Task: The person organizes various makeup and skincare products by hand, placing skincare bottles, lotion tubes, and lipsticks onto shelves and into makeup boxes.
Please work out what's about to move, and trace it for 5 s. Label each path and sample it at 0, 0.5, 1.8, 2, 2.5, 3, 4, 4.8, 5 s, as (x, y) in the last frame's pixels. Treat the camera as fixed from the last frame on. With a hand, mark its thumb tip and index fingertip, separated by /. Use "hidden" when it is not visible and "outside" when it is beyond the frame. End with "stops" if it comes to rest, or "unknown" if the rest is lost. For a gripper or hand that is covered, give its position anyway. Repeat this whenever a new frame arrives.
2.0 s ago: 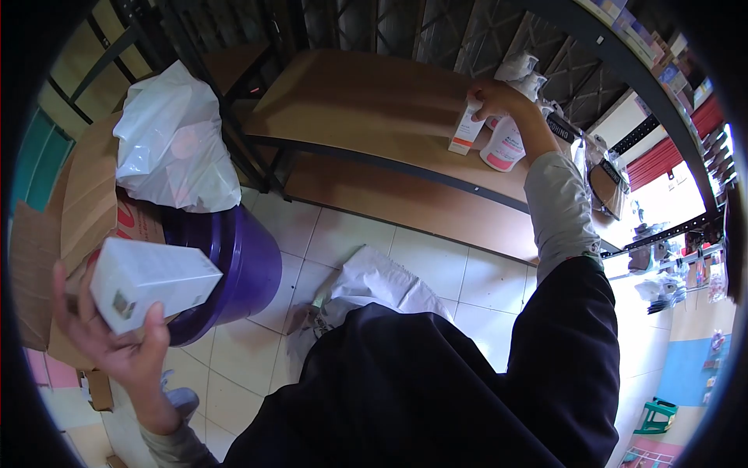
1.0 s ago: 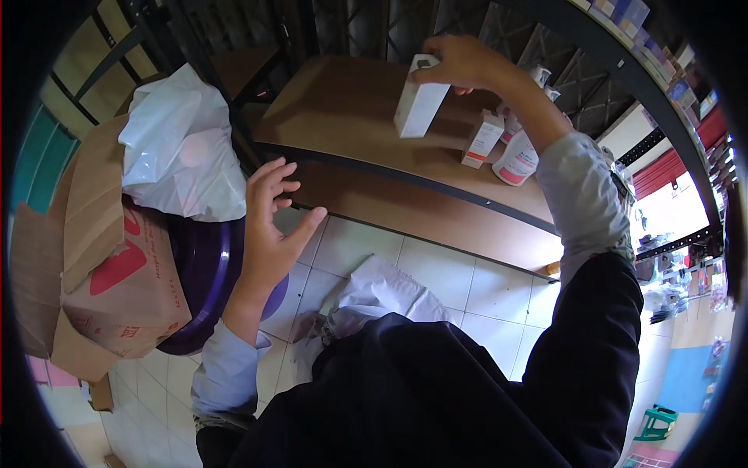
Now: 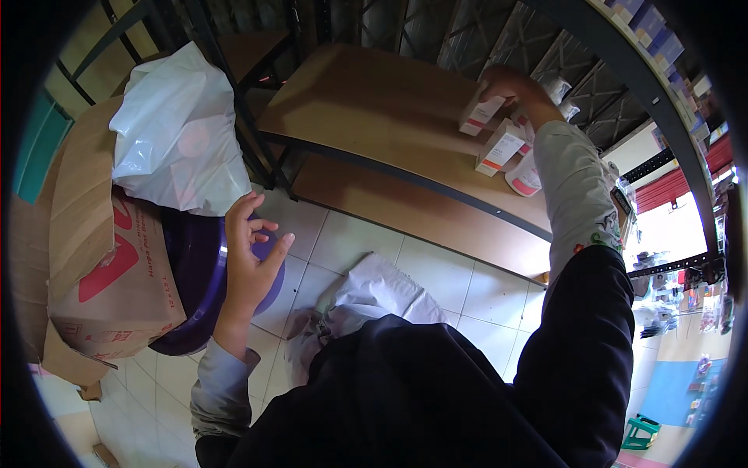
white and orange skincare carton: (482, 110) (505, 120) hidden hidden hidden hidden hidden hidden (564, 149)
white foot cream carton with green footprints: hidden hidden (53, 247) (67, 245) (44, 222) hidden (455, 135) (460, 125) (460, 125)
white foot cream carton with green footprints: hidden hidden (76, 260) (76, 260) (81, 254) (72, 288) (69, 414) (246, 272) (316, 209)
large open cardboard box with red print: (93, 246) (93, 246) (59, 286) (60, 287) (86, 263) stops
right hand: (482, 103)/(481, 87) (507, 112)/(506, 100) (54, 234)/(47, 232) (73, 234)/(62, 228) (46, 210)/(39, 205) unknown

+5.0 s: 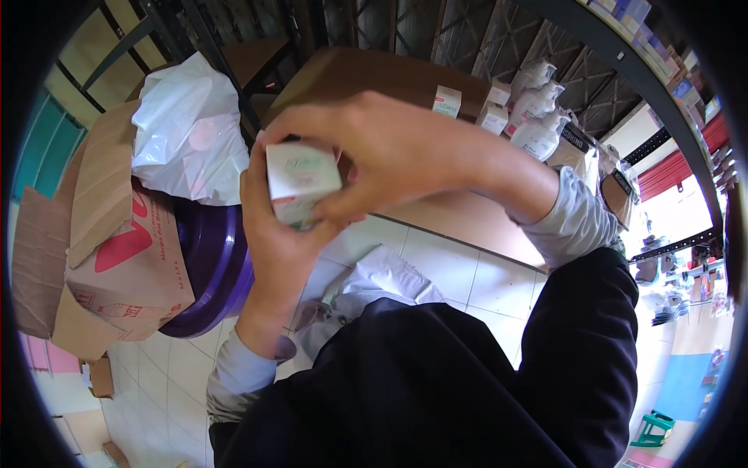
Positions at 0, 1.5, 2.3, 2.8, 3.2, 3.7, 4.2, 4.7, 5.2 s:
white foot cream carton with green footprints: (303, 183) (449, 80) hidden hidden hidden hidden hidden hidden hidden
white and pink Lovely lotion bottle: hidden hidden (45, 234) (97, 214) (95, 204) (32, 274) (28, 294) (30, 301) (72, 397)
white and pink Lovely lotion bottle: (121, 186) (121, 186) (121, 186) (121, 186) (121, 186) (121, 186) (123, 187) (77, 188) (125, 83)
large open cardboard box with red print: (103, 232) (103, 232) (72, 257) (83, 264) (74, 269) (97, 236) stops
left hand: (360, 216)/(269, 140) (245, 266)/(187, 231) (67, 276)/(70, 292) (70, 279)/(70, 289) (53, 306)/(39, 303) (35, 270)/(37, 259) unknown
right hand: (327, 213)/(286, 150) (455, 79)/(435, 57) (52, 172)/(47, 170) (103, 223)/(106, 202) (104, 208)/(100, 196) unknown

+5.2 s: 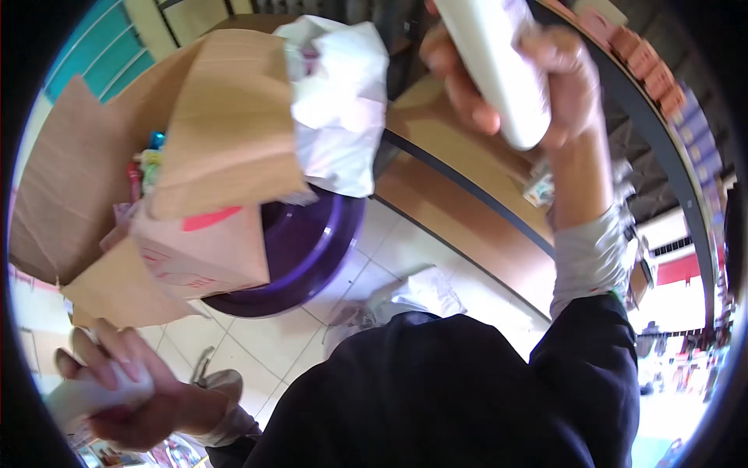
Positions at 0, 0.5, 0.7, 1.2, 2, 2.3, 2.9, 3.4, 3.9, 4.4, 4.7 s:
white and pink Lovely lotion bottle: (99, 394) (303, 389) (314, 365) (362, 318) (377, 311) (429, 270) (530, 121) (517, 139) (520, 140) (491, 92) hidden
white and pink Lovely lotion bottle: (500, 64) (513, 164) (509, 157) (506, 160) (512, 164) stops
large open cardboard box with red print: (175, 181) (175, 181) (175, 181) (175, 181) (175, 181) (175, 181) (175, 181) (175, 181) (175, 181) (175, 181) (153, 193)
left hand: (105, 427)/(74, 349) (345, 399)/(327, 356) (353, 368)/(338, 330) (405, 325)/(385, 294) (417, 324)/(399, 294) (447, 301)/(437, 277) (413, 261)/(405, 236) (396, 259)/(387, 236) (394, 268)/(386, 239) (98, 212)/(97, 200) (114, 222)/(111, 252)
right hand: (522, 37)/(414, 23) (518, 157)/(510, 152) (501, 157)/(512, 152) (496, 173)/(509, 165) (502, 182)/(525, 168) (490, 262)/(496, 217) (535, 118)/(527, 102) (525, 145)/(516, 132) (529, 148)/(518, 134) (422, 34)/(420, 39) (136, 72)/(128, 79)

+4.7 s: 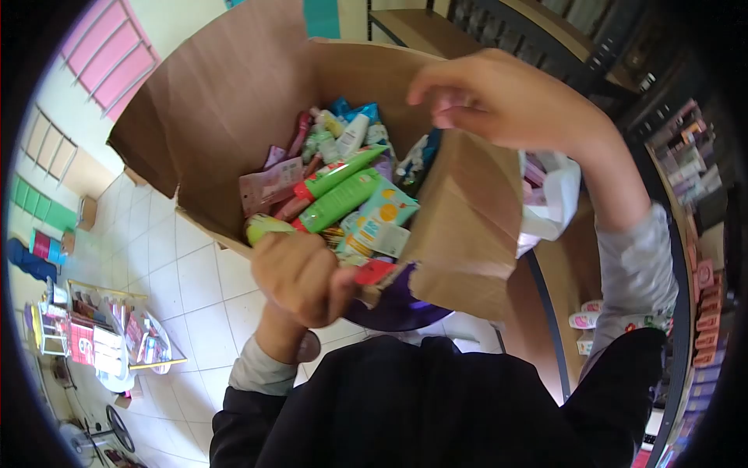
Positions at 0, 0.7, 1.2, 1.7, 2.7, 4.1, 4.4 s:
white and pink Lovely lotion bottle: (352, 136) (350, 145) (318, 84) (215, 70) (206, 81) (216, 160) (477, 440)
peach lip gloss tube with pale cap: hidden hidden hidden hidden hidden (368, 120) (559, 437)
large open cardboard box with red print: (327, 170) (312, 187) (326, 157) stops
left hand: (361, 259)/(327, 270) (366, 264)/(323, 274) (299, 147)/(281, 76) (247, 91)/(233, 54) (236, 102)/(224, 62) (261, 213)/(281, 97) outside/(516, 414)
right hand: (447, 107)/(427, 97) (368, 152)/(369, 137) (325, 74)/(344, 71) (319, 126)/(314, 126) (361, 126)/(358, 122) (432, 107)/(438, 103) (556, 446)/(571, 422)

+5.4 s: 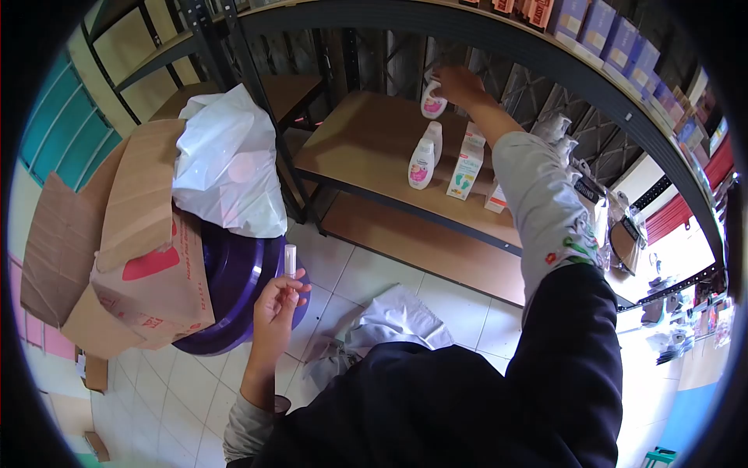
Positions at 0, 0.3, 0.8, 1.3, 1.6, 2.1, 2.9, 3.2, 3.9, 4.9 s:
white and pink Lovely lotion bottle: (435, 97) (441, 123) stops
peach lip gloss tube with pale cap: (290, 267) (302, 248) (318, 244) (321, 345) (298, 388) (251, 369) (129, 320) outside hidden hidden
peach lip gloss tube with pink cap: hidden hidden hidden (418, 254) (350, 361) (257, 367) (125, 302) hidden hidden hidden
left hand: (295, 293)/(300, 283) (306, 274)/(308, 265) (323, 270)/(323, 261) (342, 369)/(320, 333) (318, 406)/(301, 379) (270, 383)/(251, 361) (149, 373)/(131, 307) unknown
right hand: (433, 95)/(435, 79) (440, 121)/(442, 104) (439, 117)/(441, 99) (429, 273)/(400, 241) (358, 371)/(350, 358) (263, 373)/(240, 358) (108, 294)/(123, 251) unknown

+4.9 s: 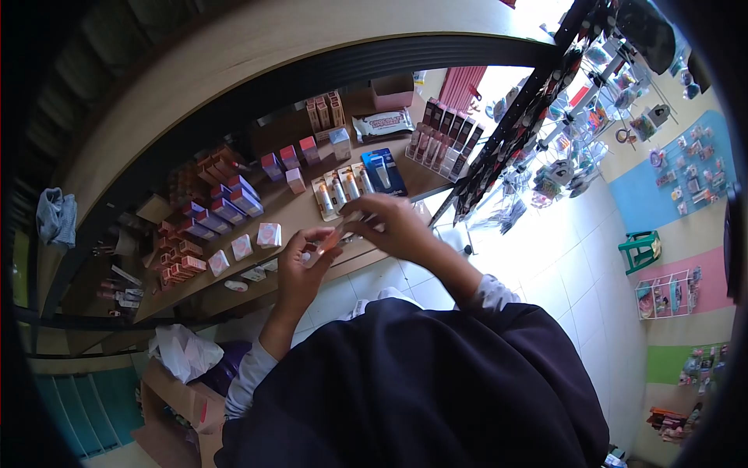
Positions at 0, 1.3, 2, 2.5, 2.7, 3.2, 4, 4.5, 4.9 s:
pink square makeup compact box: hidden hidden hidden hidden hidden (167, 431) (138, 358) (124, 293) (146, 274)
left hand: (340, 251)/(327, 231) (251, 289)/(235, 274) (191, 434)/(185, 434) (194, 440)/(195, 442) (198, 431)/(202, 434) (167, 431)/(167, 428) (138, 369)/(132, 358) (142, 361)/(127, 354) (160, 390)/(146, 388)
right hand: (351, 226)/(346, 207) (410, 153)/(410, 143) (205, 397)/(203, 390) (181, 423)/(179, 417) (179, 417)/(178, 411) (168, 409)/(169, 404) (139, 361)/(142, 350) (124, 293)/(123, 284) (144, 267)/(141, 263)

